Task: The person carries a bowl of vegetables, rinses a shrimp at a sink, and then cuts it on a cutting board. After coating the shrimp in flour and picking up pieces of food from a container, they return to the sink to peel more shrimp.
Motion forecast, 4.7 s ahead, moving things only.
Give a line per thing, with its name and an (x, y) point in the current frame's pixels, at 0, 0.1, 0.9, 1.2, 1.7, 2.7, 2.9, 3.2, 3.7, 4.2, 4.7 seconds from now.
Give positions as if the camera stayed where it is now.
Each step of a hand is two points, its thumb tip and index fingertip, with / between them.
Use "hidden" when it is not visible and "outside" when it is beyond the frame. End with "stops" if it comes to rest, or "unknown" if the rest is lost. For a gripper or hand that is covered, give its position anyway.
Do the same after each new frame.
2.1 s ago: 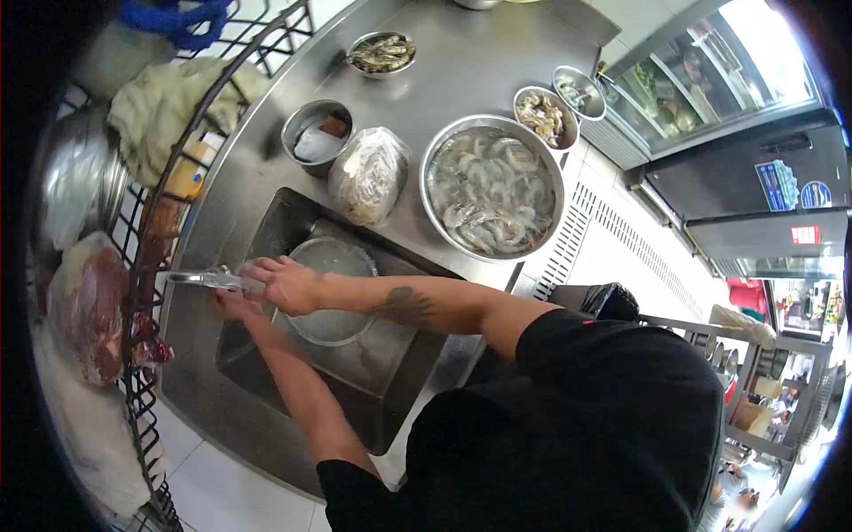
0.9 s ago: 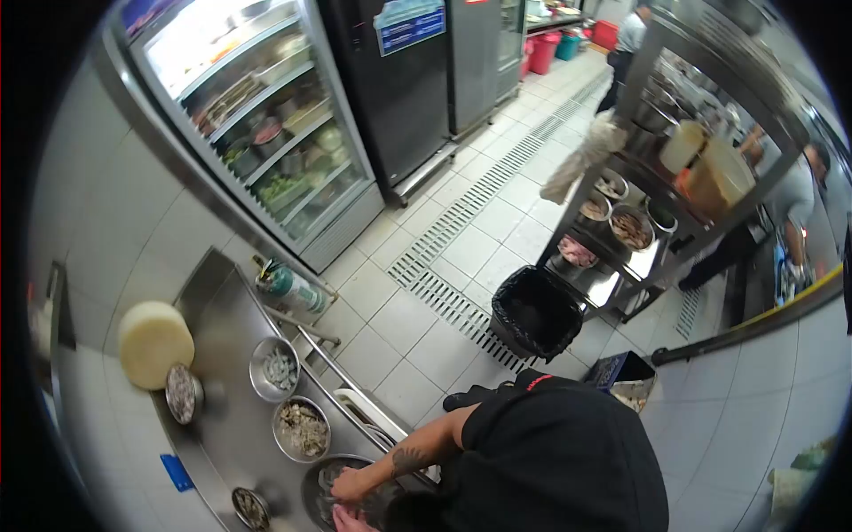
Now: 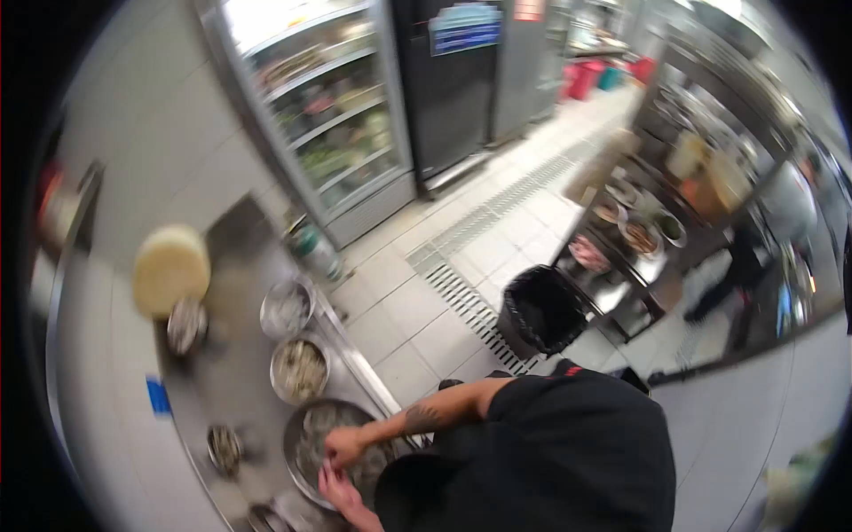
raw grey shrimp: (328, 464) (327, 462) (296, 442) (274, 383) (274, 359) (278, 355) (278, 356) (273, 349) (283, 355) (281, 315) hidden
left hand: (324, 459)/(326, 455) (323, 458)/(323, 453) (289, 448)/(293, 446) (266, 386)/(271, 384) (272, 368)/(272, 368) (283, 361)/(277, 363) (278, 359)/(274, 362) (276, 355)/(268, 352) (287, 360)/(283, 362) (277, 367)/(268, 368) (327, 429)/(318, 423)
right hand: (334, 461)/(339, 454) (333, 461)/(338, 453) (275, 393)/(272, 386) (272, 367)/(264, 371) (273, 351)/(274, 350) (271, 356)/(277, 359) (273, 353)/(279, 355) (270, 350)/(271, 353) (277, 352)/(282, 354) (277, 315)/(276, 317) (284, 372)/(282, 373)

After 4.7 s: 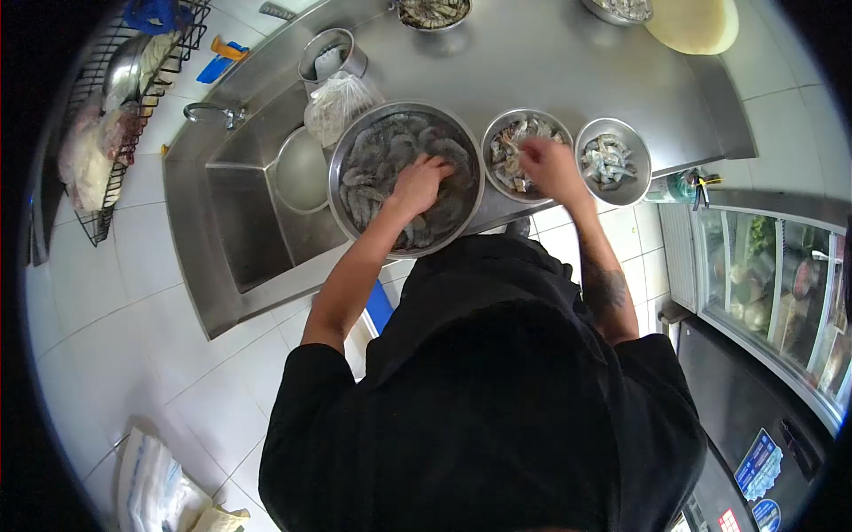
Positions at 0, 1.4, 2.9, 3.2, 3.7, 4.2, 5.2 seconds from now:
raw grey shrimp: hidden (524, 136) (530, 150) (528, 150) (516, 154) (525, 148) (548, 149)
left hand: (438, 176)/(449, 163) (520, 136)/(520, 123) (525, 147)/(525, 139) (523, 143)/(522, 142) (499, 146)/(497, 146) (522, 144)/(513, 140) (536, 155)/(546, 145)
right hand: (525, 153)/(525, 146) (533, 152)/(538, 137) (544, 148)/(537, 144) (547, 158)/(536, 147) (551, 162)/(547, 151) (540, 134)/(540, 142) (556, 137)/(554, 149)

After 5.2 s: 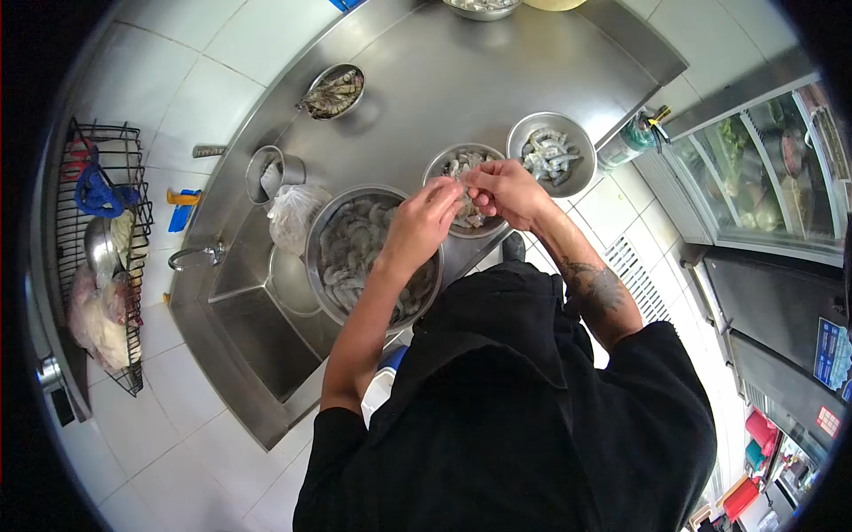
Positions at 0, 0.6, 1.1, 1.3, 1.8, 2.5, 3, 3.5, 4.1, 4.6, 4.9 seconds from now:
raw grey shrimp: (463, 189) (466, 194) (464, 193) (488, 186) (492, 195) (487, 184) (536, 160) hidden hidden hidden hidden
raw grey shrimp: hidden hidden hidden hidden hidden hidden hidden (363, 218) (438, 190) (454, 189) (460, 194)
left hand: (455, 200)/(457, 188) (461, 204)/(462, 191) (453, 204)/(445, 202) (448, 200)/(438, 199) (489, 206)/(488, 185) (478, 218)/(467, 210) (385, 220)/(379, 207) (373, 222)/(371, 216) (436, 174)/(426, 183) (458, 191)/(457, 195) (446, 189)/(449, 186)
right hand: (466, 173)/(469, 184) (468, 183)/(470, 194) (476, 177)/(484, 191) (498, 174)/(507, 187) (495, 175)/(497, 185) (492, 168)/(497, 180) (531, 153)/(536, 146) (395, 224)/(388, 200) (456, 204)/(463, 196) (477, 190)/(465, 179) (476, 196)/(481, 193)

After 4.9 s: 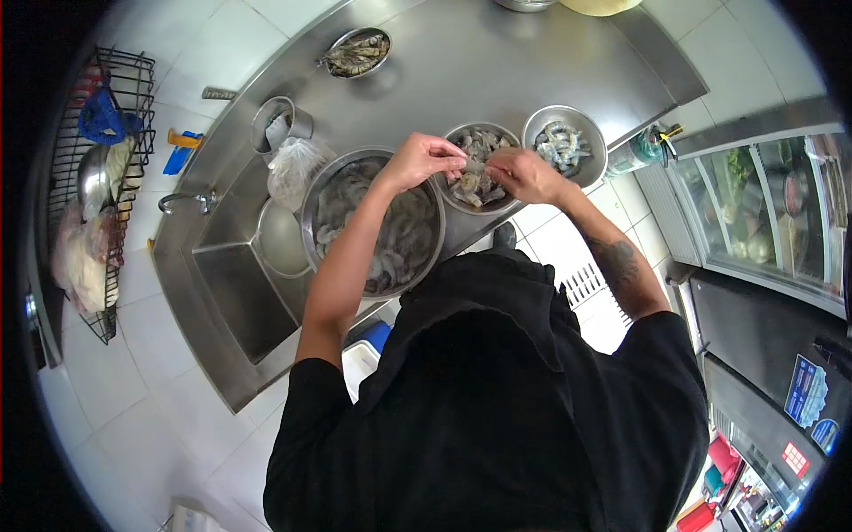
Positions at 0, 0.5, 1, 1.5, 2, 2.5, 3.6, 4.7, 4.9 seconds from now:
raw grey shrimp: (475, 166) (476, 175) (468, 167) (471, 169) (462, 168) (459, 170) (456, 166) (486, 161) (492, 165)
left hand: (463, 159)/(465, 157) (461, 168)/(462, 164) (461, 169)/(460, 160) (458, 166)/(459, 163) (443, 165)/(449, 164) (445, 168)/(445, 167) (441, 165)/(439, 163) (478, 175)/(476, 168) (488, 174)/(488, 164)
right hand: (491, 170)/(496, 168) (496, 174)/(504, 186) (474, 159)/(467, 162) (478, 169)/(471, 170) (476, 167)/(470, 168) (486, 158)/(478, 155) (503, 145)/(495, 146) (495, 150)/(496, 167) (493, 152)/(497, 168)

